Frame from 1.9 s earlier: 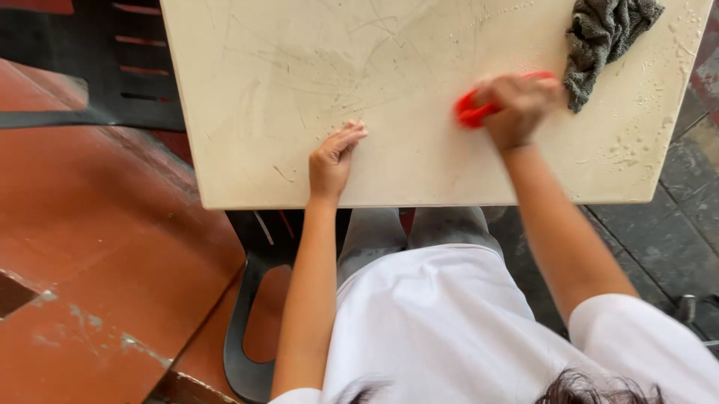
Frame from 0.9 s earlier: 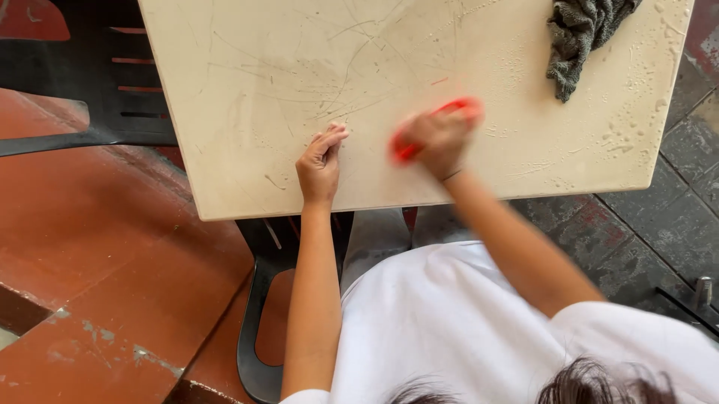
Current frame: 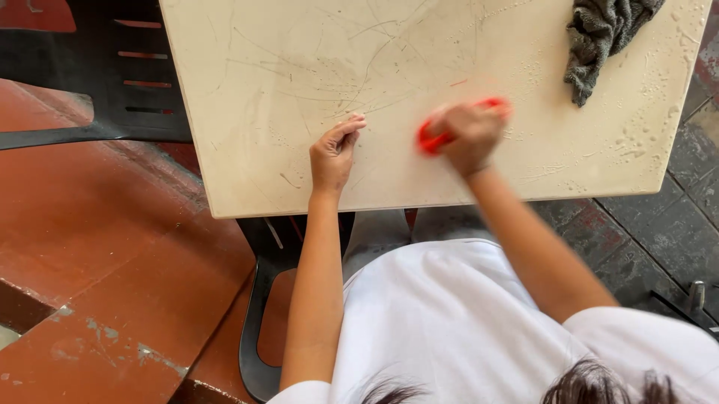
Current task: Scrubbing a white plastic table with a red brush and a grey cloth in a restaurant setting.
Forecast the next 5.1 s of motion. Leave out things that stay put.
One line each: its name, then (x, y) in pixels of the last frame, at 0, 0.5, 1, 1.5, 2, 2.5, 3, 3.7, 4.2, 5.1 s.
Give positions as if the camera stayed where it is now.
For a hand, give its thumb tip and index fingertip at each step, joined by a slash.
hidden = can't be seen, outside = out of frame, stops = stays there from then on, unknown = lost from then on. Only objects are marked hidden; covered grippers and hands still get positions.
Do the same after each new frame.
red scrub brush: (463, 126) (586, 116) (608, 160) (653, 126) (594, 156) (515, 139) (529, 151) (499, 108) (490, 146) (465, 152)
grey cloth: (604, 34) (604, 34) (604, 34) (610, 86) (324, 173) (337, 172) (290, 144) (399, 138) (400, 140) (395, 142)
left hand: (359, 130)/(365, 122) (368, 124)/(372, 118) (600, 67)/(569, 33) (607, 121)/(590, 75) (347, 163)/(326, 141) (369, 161)/(355, 136) (321, 134)/(303, 107) (435, 147)/(441, 119) (436, 144)/(439, 115) (431, 147)/(434, 119)
right hand: (441, 120)/(440, 132) (589, 99)/(584, 112) (635, 136)/(623, 133) (673, 98)/(665, 100) (610, 133)/(613, 135) (522, 141)/(530, 123) (510, 159)/(540, 126) (512, 70)/(518, 83) (502, 108)/(503, 116) (478, 112)/(482, 121)

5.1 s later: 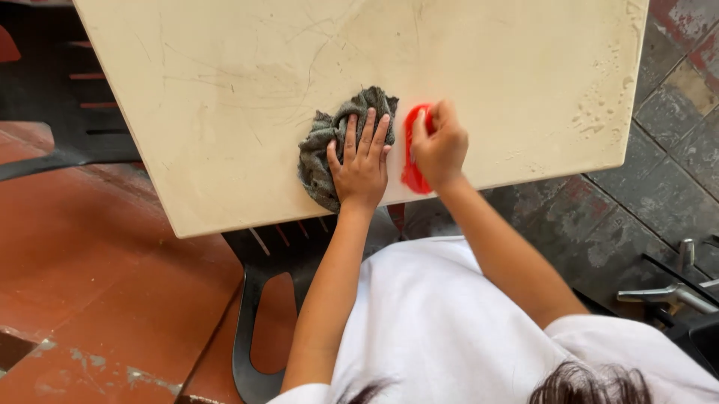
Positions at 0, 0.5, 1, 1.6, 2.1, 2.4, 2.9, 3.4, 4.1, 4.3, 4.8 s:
red scrub brush: (419, 149) (451, 132) (469, 87) (452, 105) (353, 179) (265, 150) (289, 172) (283, 183) (386, 184) (447, 166) (483, 180)
grey cloth: (345, 146) (345, 144) (350, 146) (238, 191) (209, 186) (203, 190) (206, 190) (204, 189) (208, 189) (222, 187) (370, 167)
left hand: (386, 146)/(385, 117) (388, 145)/(385, 116) (390, 146)/(388, 117) (271, 167)/(242, 152) (238, 166)/(212, 147) (228, 168)/(199, 151) (228, 172)/(203, 156) (229, 170)/(203, 154) (233, 168)/(206, 149) (249, 167)/(226, 147) (398, 175)/(403, 150)
right hand: (427, 107)/(432, 116) (465, 86)/(471, 101) (495, 35)/(495, 41) (435, 119)/(465, 72) (348, 196)/(341, 161) (260, 162)/(246, 124) (289, 189)/(277, 152) (282, 200)/(272, 161) (371, 195)/(386, 156) (427, 166)/(456, 137) (464, 179)/(499, 149)

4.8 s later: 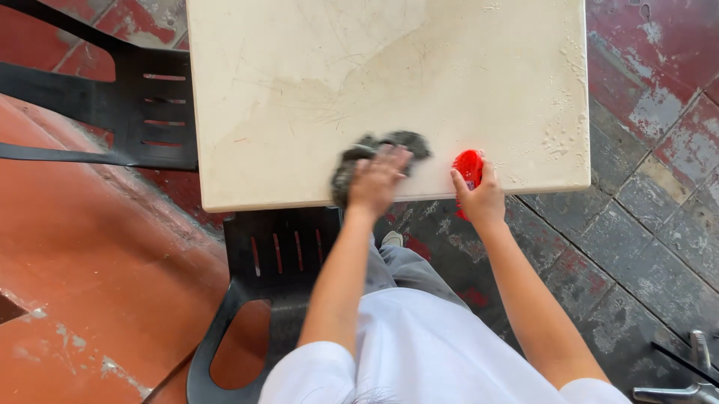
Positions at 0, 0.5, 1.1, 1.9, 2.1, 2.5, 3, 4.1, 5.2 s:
red scrub brush: (469, 177) (335, 189) (356, 154) (334, 171) (335, 172) (346, 163) (311, 199) (379, 142) (354, 172)
grey cloth: (376, 164) (257, 162) stops
left hand: (399, 173)/(404, 151) (280, 159)/(270, 140) stops
right hand: (453, 173)/(481, 154) (323, 199)/(338, 168) (346, 164)/(363, 135) (326, 183)/(332, 156) (326, 183)/(328, 160) (334, 172)/(341, 148) (312, 198)/(309, 179) (362, 155)/(375, 129) (347, 181)/(360, 156)

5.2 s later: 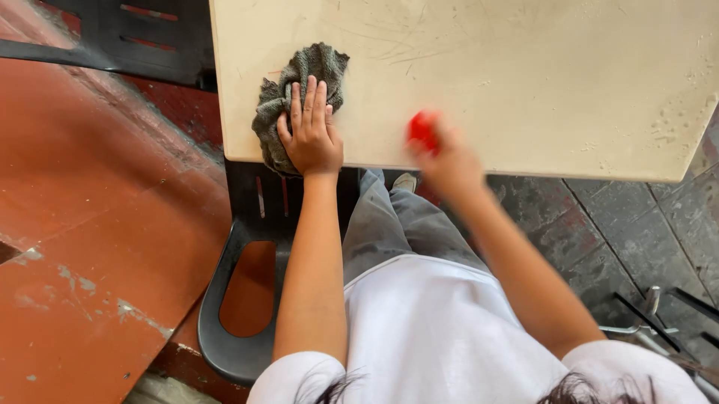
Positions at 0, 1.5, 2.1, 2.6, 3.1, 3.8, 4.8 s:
red scrub brush: (425, 135) (539, 145) (657, 185) (663, 184) (558, 167) (544, 172) (539, 168)
grey cloth: (297, 105) (308, 101) (541, 101) (636, 104) (412, 106) (422, 117) (434, 126)
left hand: (328, 106)/(322, 82) (310, 119)/(297, 82) (535, 106)/(533, 72) (619, 123)/(627, 85) (406, 106)/(377, 93) stops
right hand: (414, 146)/(435, 114) (524, 125)/(551, 104) (653, 168)/(671, 143) (649, 183)/(670, 162) (552, 186)/(555, 145) (540, 190)/(537, 153) (537, 182)/(531, 155)

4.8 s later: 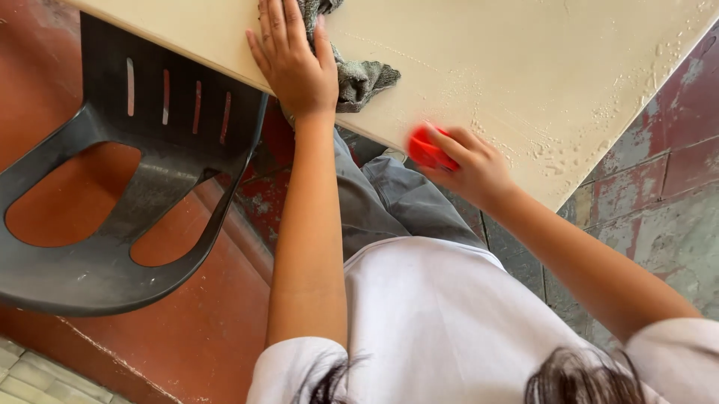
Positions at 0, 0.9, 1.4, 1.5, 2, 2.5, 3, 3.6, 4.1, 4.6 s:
red scrub brush: (434, 150) (477, 88) (440, 136) (471, 95) (434, 134) (460, 96) (544, 129) (616, 227) (550, 151) (477, 113)
grey cloth: (343, 62) (345, 63) (347, 68) (348, 67) (348, 67) (347, 66) (328, 4) (586, 154) (555, 179) (555, 179)
left hand: (319, 17)/outside (319, 19)/outside (317, 21)/outside (315, 22)/(292, 5) (316, 16)/outside (316, 18)/outside (322, 10)/outside (544, 183)/(570, 159) (518, 127)/(520, 106) (421, 96)/(446, 65)
right hand: (427, 167)/(429, 131) (453, 125)/(465, 94) (437, 151)/(443, 122) (446, 130)/(459, 105) (431, 146)/(443, 115) (444, 113)/(458, 95) (536, 111)/(559, 101) (635, 212)/(637, 201) (552, 156)/(578, 134) (473, 112)/(516, 96)

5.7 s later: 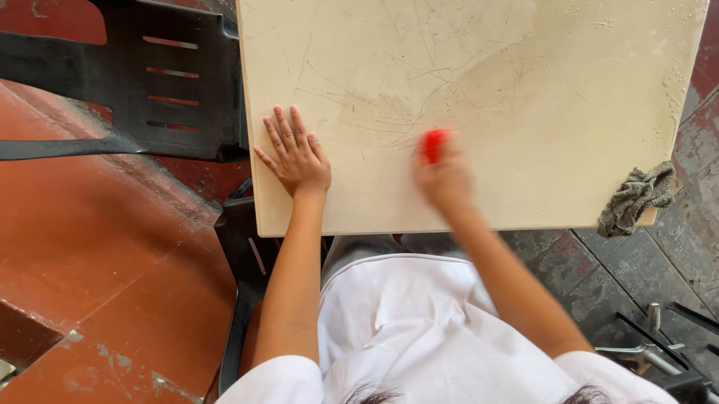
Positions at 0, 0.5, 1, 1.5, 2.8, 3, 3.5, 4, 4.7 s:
red scrub brush: (436, 150) (395, 176) (423, 160) (423, 151) (391, 179) (440, 148) (463, 157) (490, 179) (635, 225)
left hand: (310, 135)/(291, 108) (315, 127)/(294, 99) (315, 128)/(294, 100) (314, 126)/(294, 99) (313, 126)/(293, 99) (315, 126)/(293, 100) (315, 126)/(294, 98) (317, 122)/(297, 95) (460, 150)/(443, 123)
right hand: (419, 156)/(452, 131) (400, 174)/(427, 145) (414, 170)/(438, 135) (413, 169)/(434, 135) (382, 188)/(394, 158) (426, 159)/(446, 133) (452, 166)/(479, 139) (477, 185)/(509, 164) (630, 211)/(651, 197)

